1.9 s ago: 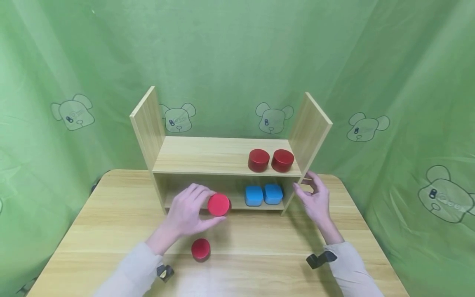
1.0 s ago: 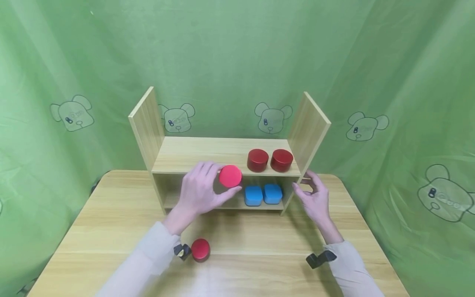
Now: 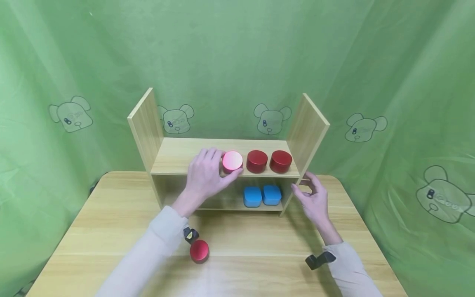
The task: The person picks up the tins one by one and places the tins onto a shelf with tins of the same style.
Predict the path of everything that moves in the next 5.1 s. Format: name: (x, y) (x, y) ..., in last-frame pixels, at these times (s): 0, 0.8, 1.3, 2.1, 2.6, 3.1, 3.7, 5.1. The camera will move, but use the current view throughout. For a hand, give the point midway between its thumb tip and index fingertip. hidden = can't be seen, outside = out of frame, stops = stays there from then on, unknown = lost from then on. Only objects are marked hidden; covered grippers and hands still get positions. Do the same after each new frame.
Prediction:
left hand: (245, 165) (246, 160) (246, 159) (234, 176) (230, 193) (225, 212) (225, 237) (214, 251)

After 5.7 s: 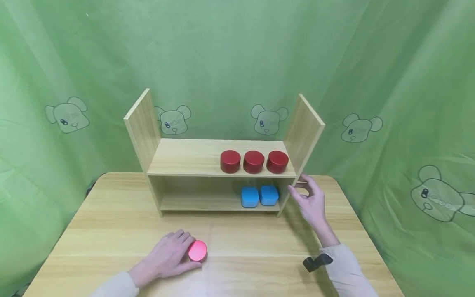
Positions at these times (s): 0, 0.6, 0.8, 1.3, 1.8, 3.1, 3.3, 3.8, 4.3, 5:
round red tin: (197, 252) (199, 241) (201, 236) (202, 227) (202, 215) (201, 189) (202, 184) (201, 170) (202, 164) (204, 163)
left hand: (210, 252) (213, 241) (215, 237) (215, 227) (216, 215) (215, 188) (216, 184) (214, 171) (215, 167) (217, 165)

